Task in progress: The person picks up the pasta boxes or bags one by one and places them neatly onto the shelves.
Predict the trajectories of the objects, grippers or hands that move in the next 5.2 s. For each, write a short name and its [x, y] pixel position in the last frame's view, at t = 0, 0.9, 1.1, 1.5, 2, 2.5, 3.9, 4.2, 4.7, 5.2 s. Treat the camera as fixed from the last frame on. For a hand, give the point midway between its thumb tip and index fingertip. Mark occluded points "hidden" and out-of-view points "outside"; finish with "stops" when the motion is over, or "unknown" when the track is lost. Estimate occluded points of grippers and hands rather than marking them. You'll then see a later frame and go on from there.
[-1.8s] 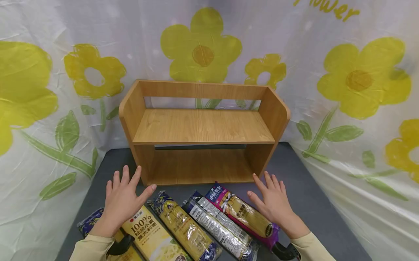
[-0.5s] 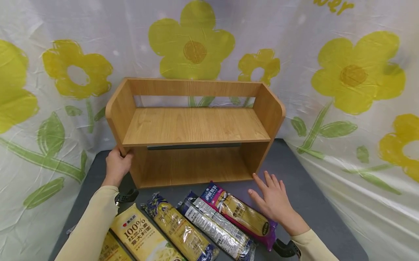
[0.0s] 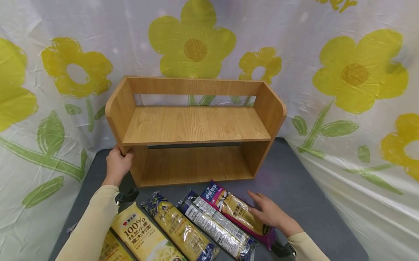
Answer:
purple spaghetti bag: [237, 212] [237, 214] [236, 214] [239, 216] [209, 201] [163, 138] [147, 128] stops
right hand: [244, 199] [241, 221] [241, 223] [241, 221] [216, 204] [161, 137] [236, 174] [247, 203] [225, 223] [217, 229]

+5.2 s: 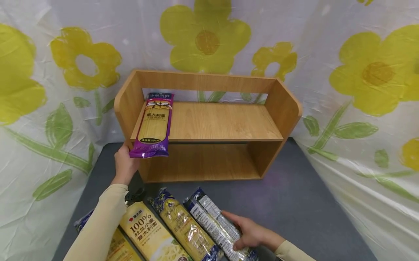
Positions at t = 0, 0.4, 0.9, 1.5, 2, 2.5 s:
spaghetti bag with white label: [218, 226] [219, 228] [224, 227] [224, 190] [193, 132] [183, 123]
right hand: [224, 230] [222, 236] [229, 237] [226, 187] [191, 128] [180, 120]

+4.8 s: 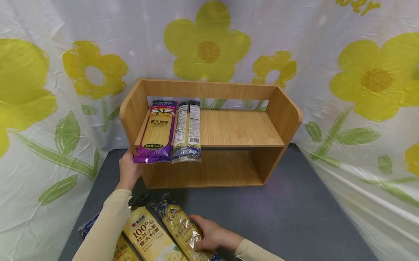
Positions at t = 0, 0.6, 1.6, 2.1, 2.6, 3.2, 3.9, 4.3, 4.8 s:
clear spaghetti bag with blue ends: [185, 232] [188, 236] [242, 227] [253, 171] [220, 132] stops
right hand: [188, 232] [184, 239] [241, 228] [248, 165] [215, 127] [210, 123] [220, 118] [238, 139] [218, 203]

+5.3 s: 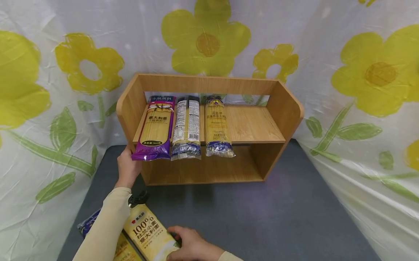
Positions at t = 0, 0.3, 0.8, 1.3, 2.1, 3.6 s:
pale yellow 100% pasta bag: [153, 237] [151, 238] [148, 236] [183, 238] [285, 220] [244, 128]
right hand: [165, 243] [161, 245] [152, 244] [190, 247] [288, 223] [245, 120]

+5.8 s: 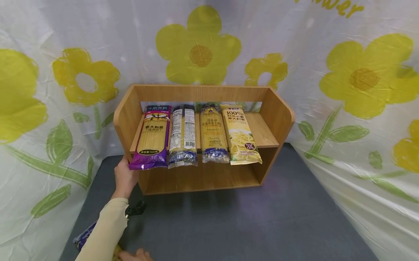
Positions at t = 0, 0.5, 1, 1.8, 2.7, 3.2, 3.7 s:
clear spaghetti bag with blue ends: hidden hidden hidden [264, 226] [316, 183] [276, 140] [265, 134]

